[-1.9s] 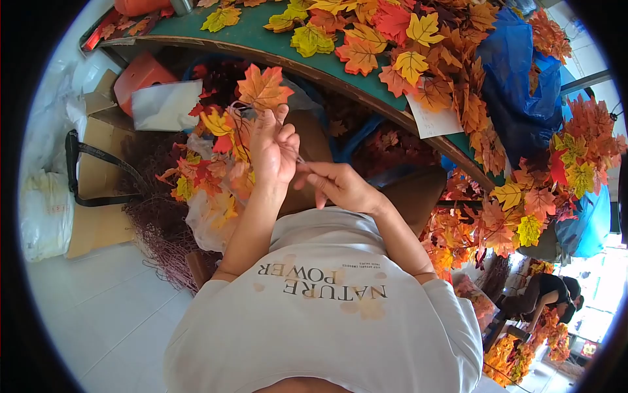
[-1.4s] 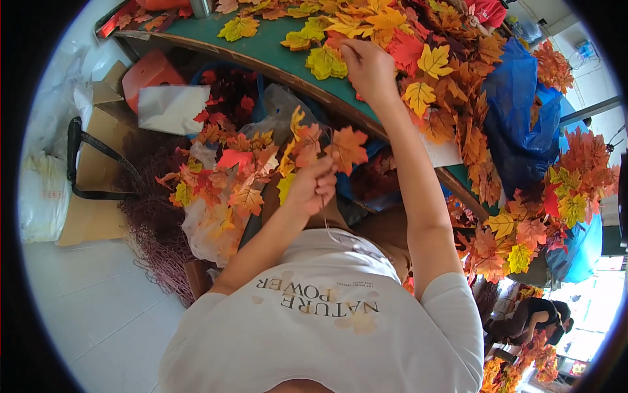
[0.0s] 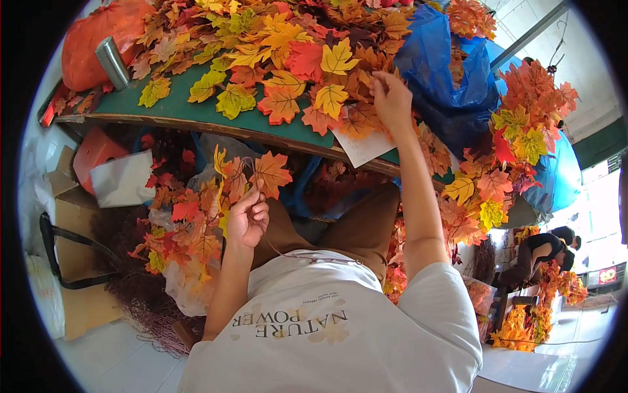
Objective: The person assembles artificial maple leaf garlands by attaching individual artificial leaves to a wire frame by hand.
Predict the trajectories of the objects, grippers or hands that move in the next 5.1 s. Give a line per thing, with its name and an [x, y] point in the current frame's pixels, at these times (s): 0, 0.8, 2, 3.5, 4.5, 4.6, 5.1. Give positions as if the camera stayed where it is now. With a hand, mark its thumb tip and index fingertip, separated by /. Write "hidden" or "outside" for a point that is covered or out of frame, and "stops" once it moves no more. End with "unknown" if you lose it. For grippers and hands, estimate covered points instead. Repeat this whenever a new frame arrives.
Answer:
maple leaf garland on brown wire: [206, 208] [201, 199] [207, 206] [201, 221] [205, 224] stops
red and purple leaf sprig: hidden hidden hidden [314, 170] [297, 175] stops
left hand: [253, 193]/[258, 181] [242, 198]/[247, 188] [257, 193]/[261, 180] [274, 193]/[267, 184] [285, 199]/[278, 185] stops
right hand: [377, 79]/[375, 72] [340, 49]/[334, 46] [332, 89]/[324, 77] [307, 181]/[306, 179] [296, 187]/[288, 185] [296, 187]/[288, 185] [294, 191]/[284, 193]

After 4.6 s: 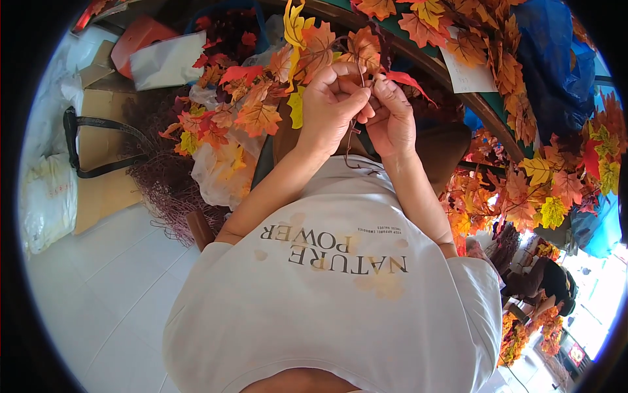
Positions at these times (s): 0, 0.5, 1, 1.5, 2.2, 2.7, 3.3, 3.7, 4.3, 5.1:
maple leaf garland on brown wire: [257, 96] [257, 97] [258, 97] [259, 97] [261, 92] [263, 93] [269, 86] [275, 81] [250, 92] [228, 97]
red and purple leaf sprig: [389, 69] [384, 69] [387, 74] [388, 75] [387, 73] [389, 74] [396, 71] [382, 73] [343, 35] [283, 29]
right hand: [384, 82]/[374, 77] [380, 85]/[367, 84] [383, 84]/[369, 85] [379, 85]/[364, 87] [383, 86]/[373, 89] [381, 87]/[373, 90] [384, 88]/[375, 92] [371, 91]/[364, 94] [345, 102]/[338, 102] [411, 34]/[412, 23]

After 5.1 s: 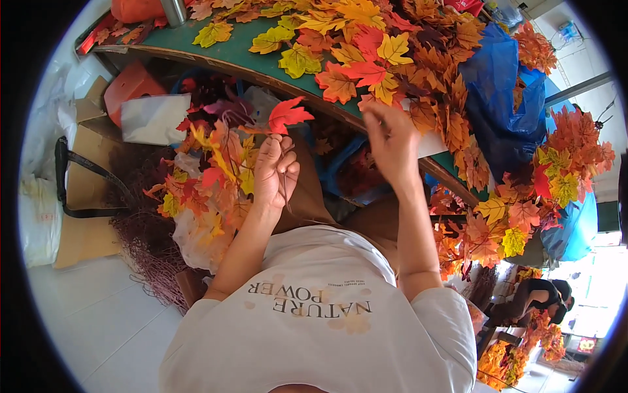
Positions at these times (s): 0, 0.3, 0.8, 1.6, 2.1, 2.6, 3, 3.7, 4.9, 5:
maple leaf garland on brown wire: [218, 172] [214, 168] [220, 162] [237, 165] [236, 164] [235, 176] [233, 177] [245, 180] stops
red and purple leaf sprig: [265, 114] [272, 111] [290, 116] [307, 118] [314, 116] [308, 118] [313, 126] [324, 132] [322, 144] [323, 145]
golden orange leaf sprig: hidden hidden hidden [447, 71] [504, 85] [335, 140] [370, 138] [374, 151] [358, 157] [358, 158]
left hand: [273, 142]/[279, 139] [287, 147]/[289, 140] [302, 151]/[307, 142] [304, 156]/[312, 146] [308, 156]/[317, 145] [333, 163]/[330, 145] [339, 173]/[336, 153] [342, 178]/[341, 156] stops
right hand: [369, 118]/[369, 108] [402, 66]/[400, 58] [303, 44]/[303, 32] [455, 89]/[459, 92] [502, 95]/[506, 91] [354, 158]/[351, 155] [364, 162]/[365, 159] [357, 169]/[353, 164] [354, 171]/[345, 177] [353, 172]/[345, 179]

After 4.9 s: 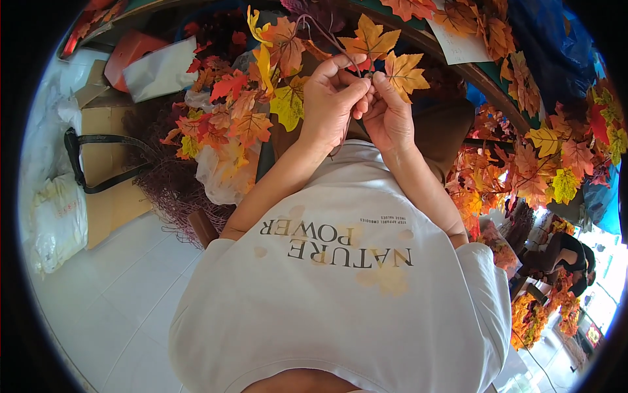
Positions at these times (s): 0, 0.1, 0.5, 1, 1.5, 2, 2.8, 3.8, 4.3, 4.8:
maple leaf garland on brown wire: [247, 98] [248, 97] [249, 97] [264, 82] [281, 82] [273, 93] [269, 91] [239, 93] [252, 97] [244, 93]
red and purple leaf sprig: [339, 41] [340, 43] [344, 47] [350, 40] [348, 42] [337, 37] [336, 38] [321, 23] [361, 49] [368, 50]
golden orange leaf sprig: [387, 57] [387, 58] [383, 60] [406, 60] [388, 68] [392, 68] [382, 67] [293, 47] [304, 47] [310, 39]
left hand: [368, 80]/[363, 59] [369, 80]/[365, 60] [368, 81]/[365, 62] [372, 77]/[369, 60] [352, 79]/[354, 64] [350, 76]/[352, 67] [355, 80]/[358, 75] [320, 60]/[321, 52] [333, 68]/[338, 65] [334, 67]/[342, 64]
right hand: [384, 74]/[373, 81] [383, 75]/[373, 83] [383, 77]/[376, 87] [382, 78]/[383, 68] [371, 84]/[379, 76] [373, 79]/[381, 78] [368, 86]/[378, 88] [357, 116]/[340, 91] [457, 49]/[459, 37] outside

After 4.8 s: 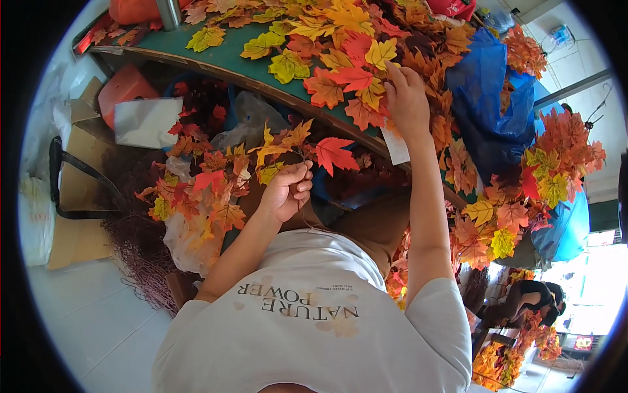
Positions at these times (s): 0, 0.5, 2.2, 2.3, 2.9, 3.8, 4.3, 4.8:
maple leaf garland on brown wire: [228, 177] [227, 177] [215, 181] [216, 180] [214, 189] [215, 185] stops
red and purple leaf sprig: [331, 153] [325, 151] [304, 140] [306, 139] [299, 127] [281, 113] [299, 127] [299, 129]
golden orange leaf sprig: [286, 140] [286, 139] [267, 135] [268, 132] [251, 133] [246, 134] [265, 143] [267, 142]
yellow and red leaf sprig: [380, 53] [398, 75] [397, 49] stops
yellow-green leaf sprig: hidden hidden hidden hidden [304, 143] [353, 130] [328, 134] [326, 138]
left hand: [302, 166]/[309, 164] [301, 166]/[306, 163] [304, 160]/[307, 149] [304, 161]/[308, 149] [294, 154]/[294, 149] [291, 153]/[286, 128] [311, 167]/[306, 142] [312, 168]/[308, 145]
right hand: [393, 81]/[393, 69] [428, 67]/[432, 70] [315, 24]/[322, 33] [323, 21]/[329, 33] [310, 155]/[311, 148] [348, 143]/[346, 139] [330, 154]/[322, 151] [326, 155]/[321, 160]

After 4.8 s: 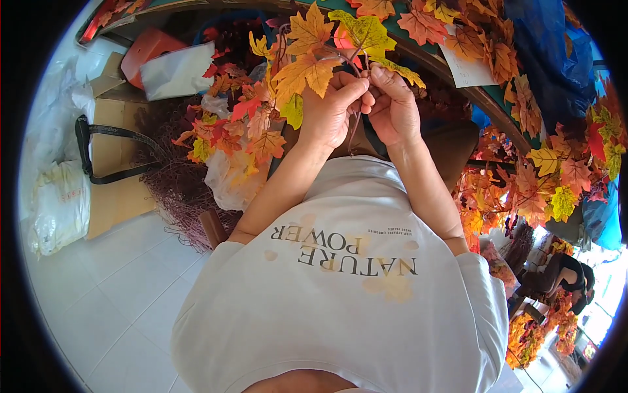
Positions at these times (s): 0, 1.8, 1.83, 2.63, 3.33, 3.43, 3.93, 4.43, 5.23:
maple leaf garland on brown wire: [251, 108] [253, 116] [252, 117] [255, 103] [254, 103] [254, 103] [252, 104] [253, 100] [261, 92]
red and purple leaf sprig: [344, 39] [317, 47] [312, 47] [320, 41] [323, 40] [323, 40] [322, 38] [324, 38] [329, 28]
golden orange leaf sprig: [307, 55] [275, 80] [272, 81] hidden hidden hidden hidden hidden hidden
yellow-green leaf sprig: [379, 49] [290, 31] [286, 31] [289, 36] [292, 33] [292, 33] [293, 33] [295, 31] [306, 17]
salmon orange leaf sprig: hidden hidden hidden hidden outside outside outside outside [363, 48]
left hand: [365, 81]/[358, 58] [325, 64]/[327, 57] [323, 63]/[325, 56] [330, 71]/[332, 61] [336, 69]/[340, 62] [336, 70]/[340, 63] [338, 70]/[341, 61] [339, 69]/[342, 60] [342, 65]/[347, 54]
right hand: [379, 68]/[374, 74] [420, 72]/[402, 67] [424, 72]/[406, 67] [432, 11]/[432, 4] outside outside outside outside [380, 44]/[409, 18]

